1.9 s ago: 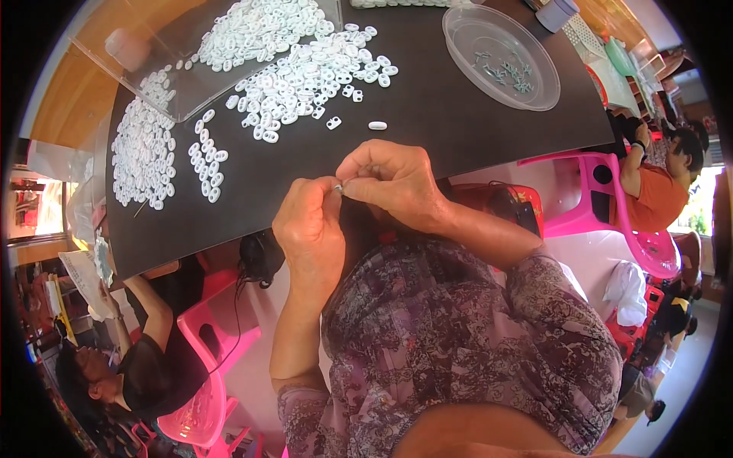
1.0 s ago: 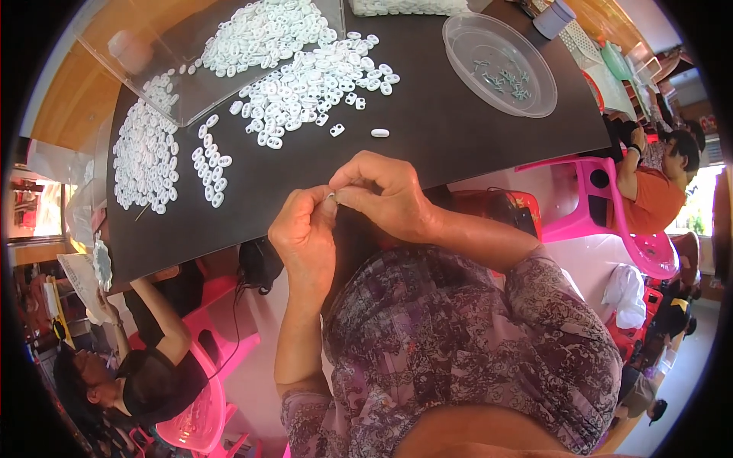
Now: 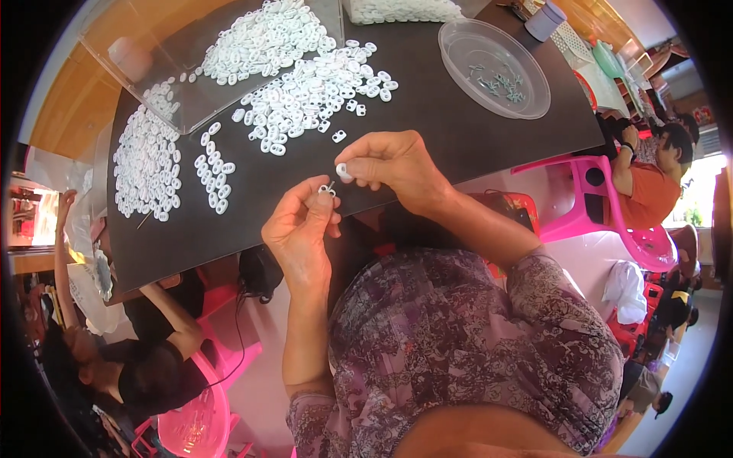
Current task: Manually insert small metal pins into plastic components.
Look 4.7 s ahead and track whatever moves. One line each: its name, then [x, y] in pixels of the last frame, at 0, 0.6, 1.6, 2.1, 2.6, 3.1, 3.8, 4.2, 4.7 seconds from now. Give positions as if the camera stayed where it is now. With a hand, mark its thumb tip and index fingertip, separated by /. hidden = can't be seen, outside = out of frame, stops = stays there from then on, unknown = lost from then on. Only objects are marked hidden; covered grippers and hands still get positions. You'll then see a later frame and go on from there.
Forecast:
white two-hole plastic insert: [326, 191] [329, 196] [331, 195] [336, 192] [343, 191] [345, 201] [347, 205] [343, 206] [347, 210]
white oval plastic housing: [344, 173] [334, 178] [332, 187] [337, 185] [343, 183] [348, 192] [345, 196] [343, 198] [347, 205]
left hand: [327, 192]/[324, 178] [329, 196]/[326, 185] [332, 197]/[325, 180] [334, 191]/[328, 175] [335, 187]/[328, 173] [338, 198]/[329, 179] [344, 202]/[332, 183] [334, 204]/[325, 186] [336, 210]/[329, 197]
right hand: [350, 165]/[343, 163] [341, 171]/[336, 169] [344, 183]/[337, 181] [350, 186]/[339, 179] [354, 197]/[346, 179] [359, 199]/[348, 182] [357, 194]/[344, 189] [351, 212]/[345, 194] [353, 217]/[345, 193]

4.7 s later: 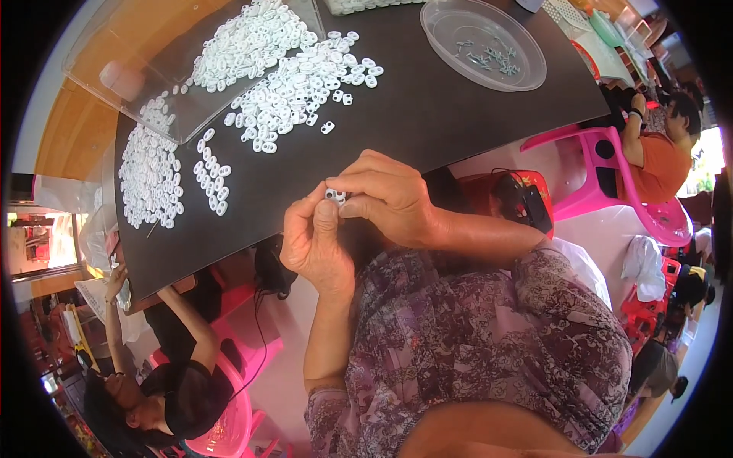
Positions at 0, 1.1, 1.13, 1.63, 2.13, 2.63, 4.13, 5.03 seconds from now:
left hand: [326, 201]/[320, 189] [323, 203]/[318, 186] [322, 202]/[318, 185] [327, 202]/[318, 185] [324, 203]/[318, 185] [317, 209]/[316, 192] [329, 217]/[316, 196] [329, 207]/[313, 188]

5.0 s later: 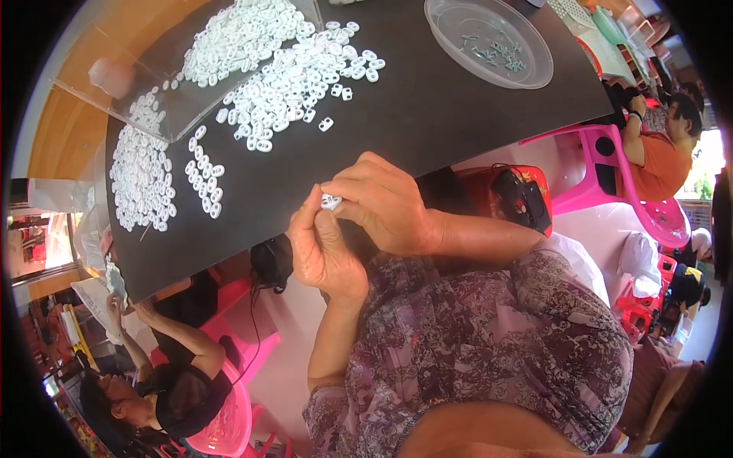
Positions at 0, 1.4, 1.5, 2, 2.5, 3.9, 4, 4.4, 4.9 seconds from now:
white two-hole plastic insert: [325, 124] [326, 127] [329, 125] [340, 129] hidden [378, 147] [379, 147] [378, 148] hidden
left hand: [327, 212]/[310, 191] [319, 132]/[317, 128] [321, 132]/[320, 129] [331, 132]/[334, 134] [346, 145]/[342, 134] [364, 145]/[364, 144] stops
right hand: [338, 209]/[333, 187] outside outside [371, 117]/[368, 112] [369, 162]/[371, 157] [466, 45]/[464, 41] [469, 43]/[464, 38] [475, 44]/[472, 43] [466, 53]/[470, 52]

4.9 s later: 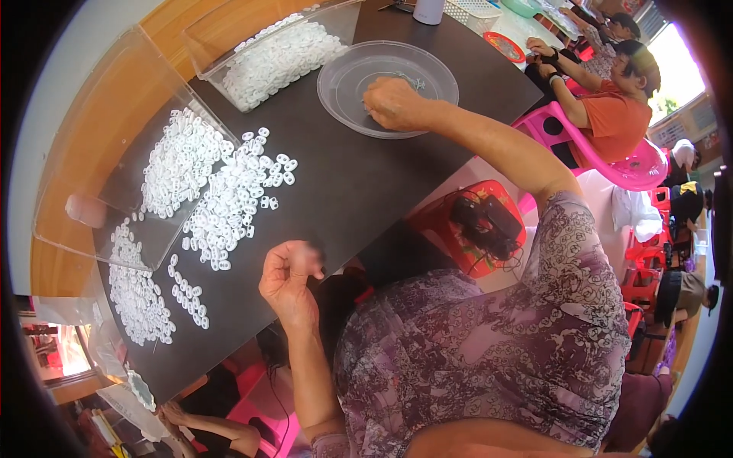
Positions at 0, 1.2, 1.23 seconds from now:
left hand: [301, 248]/[301, 245] [267, 237]/[262, 225] [266, 236]/[262, 224]
right hand: [376, 110]/[380, 107] [277, 213]/[273, 204] [276, 214]/[271, 205]

